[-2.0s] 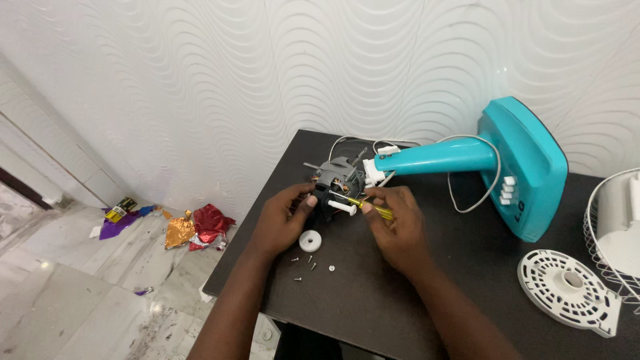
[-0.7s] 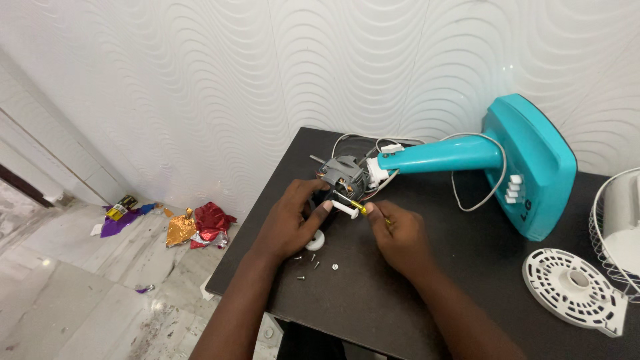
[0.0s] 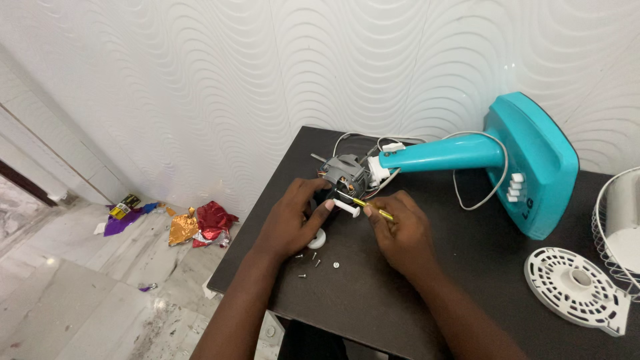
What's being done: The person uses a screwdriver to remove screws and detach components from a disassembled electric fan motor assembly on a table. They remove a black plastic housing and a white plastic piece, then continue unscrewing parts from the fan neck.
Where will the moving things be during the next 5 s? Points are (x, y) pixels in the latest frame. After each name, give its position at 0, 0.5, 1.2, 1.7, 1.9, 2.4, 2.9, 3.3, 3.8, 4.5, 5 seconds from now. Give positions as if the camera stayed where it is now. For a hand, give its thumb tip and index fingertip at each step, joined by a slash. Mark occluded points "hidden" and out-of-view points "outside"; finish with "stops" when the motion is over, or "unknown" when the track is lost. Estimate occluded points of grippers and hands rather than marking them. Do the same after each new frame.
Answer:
right hand: (368, 211)/(371, 205) (369, 212)/(366, 200) (367, 210)/(369, 199) (371, 206)/(371, 207) (370, 210)/(371, 195) (368, 212)/(372, 193) (373, 207)/(378, 193) (379, 202)/(379, 220) (382, 201)/(381, 218) (376, 204)/(379, 192) (376, 207)/(380, 194)

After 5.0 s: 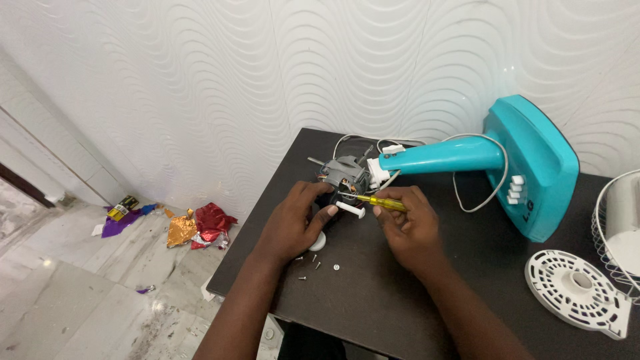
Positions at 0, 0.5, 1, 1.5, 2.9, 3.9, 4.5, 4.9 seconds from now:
left hand: (336, 209)/(330, 188) (326, 201)/(329, 186) (330, 204)/(327, 186) stops
right hand: (376, 208)/(380, 195) (377, 208)/(380, 190) (376, 210)/(378, 193) (376, 206)/(375, 194) (374, 204)/(370, 207) (373, 213)/(371, 201) (366, 218)/(370, 203) (368, 213)/(369, 197)

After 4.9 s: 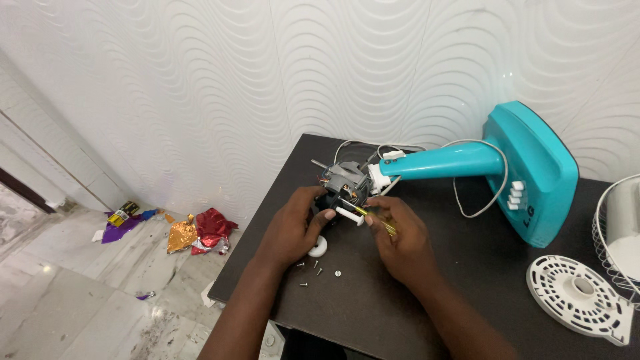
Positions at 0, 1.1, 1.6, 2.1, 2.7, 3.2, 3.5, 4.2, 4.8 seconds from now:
right hand: (368, 219)/(370, 203) (378, 210)/(374, 228) (377, 211)/(375, 209) (374, 216)/(375, 206) (373, 214)/(373, 213) (376, 211)/(375, 208) (377, 210)/(381, 206) (372, 213)/(373, 211) (368, 220)/(368, 209)

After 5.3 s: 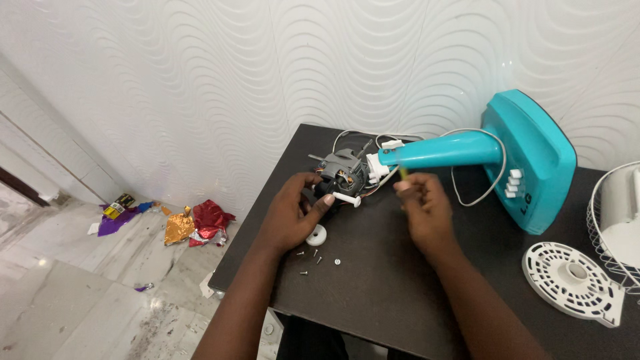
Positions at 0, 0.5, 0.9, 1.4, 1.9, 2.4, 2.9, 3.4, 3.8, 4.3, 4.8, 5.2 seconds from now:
yellow-handled screwdriver: (403, 175) (369, 204) (369, 202) (370, 202) (368, 204) (375, 197) (369, 203) (366, 203) (366, 200) (369, 198) (374, 197) (386, 192)
left hand: (333, 198)/(319, 180) (336, 207)/(315, 179) (337, 206)/(322, 177) (336, 207)/(326, 180) (335, 207)/(328, 179) (335, 211)/(327, 181) (333, 209)/(325, 183) (331, 209)/(324, 182) (334, 206)/(331, 191) (335, 203)/(336, 192) (337, 205)/(339, 193) (340, 207)/(343, 195)
right hand: (400, 183)/(402, 182) (366, 212)/(366, 196) (369, 210)/(370, 197) (371, 206)/(369, 198) (365, 211)/(370, 193) (372, 205)/(375, 190) (372, 202)/(371, 197) (366, 203)/(365, 196) (365, 206)/(367, 196) (368, 203)/(374, 190) (374, 202)/(377, 193) (397, 185)/(392, 189)

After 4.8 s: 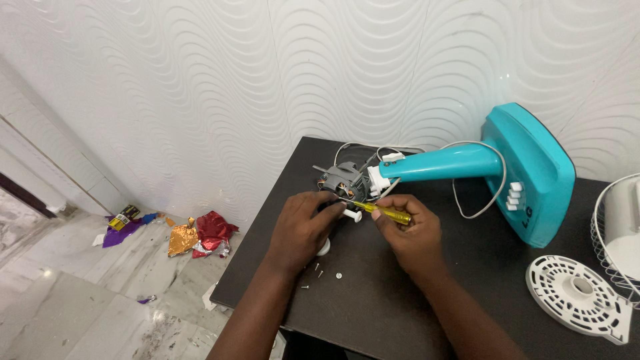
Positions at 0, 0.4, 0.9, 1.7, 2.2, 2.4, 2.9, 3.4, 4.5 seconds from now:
yellow-handled screwdriver: (376, 209) (388, 204) (391, 202) (383, 221) (388, 220) (392, 219) (397, 217) stops
white plastic knob pin: (352, 214) (352, 214) (352, 214) (348, 211) (354, 211) (355, 213) (358, 218) (371, 220) (385, 225)
black plastic gearbox cover: (337, 203) (337, 203) (337, 203) (334, 212) (345, 215) (347, 217) (351, 222) (369, 224) (388, 226)
left hand: (339, 217)/(341, 206) (342, 219)/(345, 207) (343, 222)/(337, 195) (308, 201)/(313, 192) (325, 209)/(319, 187) (325, 209)/(318, 187) (324, 209)/(318, 187) (327, 207)/(320, 187) (343, 211)/(329, 183)
right hand: (376, 214)/(379, 205) (399, 197)/(394, 201) (395, 199)/(394, 197) (353, 224)/(359, 205) (364, 222)/(366, 213) (367, 222)/(369, 215) (373, 223)/(374, 218) (379, 222)/(380, 218) (380, 225)/(382, 224)

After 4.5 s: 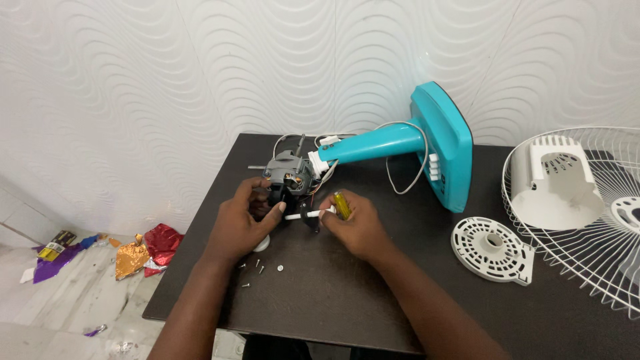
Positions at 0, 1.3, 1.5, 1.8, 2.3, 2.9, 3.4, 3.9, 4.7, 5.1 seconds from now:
yellow-handled screwdriver: (341, 205) (336, 220) (335, 219) (336, 218) (337, 216) (325, 231) (319, 231) (313, 236) (311, 233) (300, 253)
white plastic knob pin: (310, 214) (304, 227) (304, 226) (304, 226) (303, 225) (303, 230) (305, 231) (293, 219) (293, 219) (298, 225)
black plastic gearbox cover: (308, 214) (294, 227) (294, 224) (295, 225) (293, 224) (294, 222) (295, 222) hidden hidden (305, 215)
left hand: (283, 207)/(268, 181) (302, 243)/(289, 208) (300, 235)/(290, 214) (303, 241)/(289, 214) (302, 239)/(289, 212) (288, 229)/(283, 220) (288, 232)/(283, 226) (291, 233)/(290, 226) (291, 232)/(291, 227) (272, 211)/(267, 217)
right hand: (321, 215)/(324, 214) (316, 231)/(316, 223) (315, 232)/(316, 225) (316, 230)/(317, 223) (315, 228)/(319, 220) (308, 241)/(313, 230) (307, 239)/(313, 223) (300, 242)/(303, 226) (302, 239)/(306, 224) (294, 263)/(293, 244)

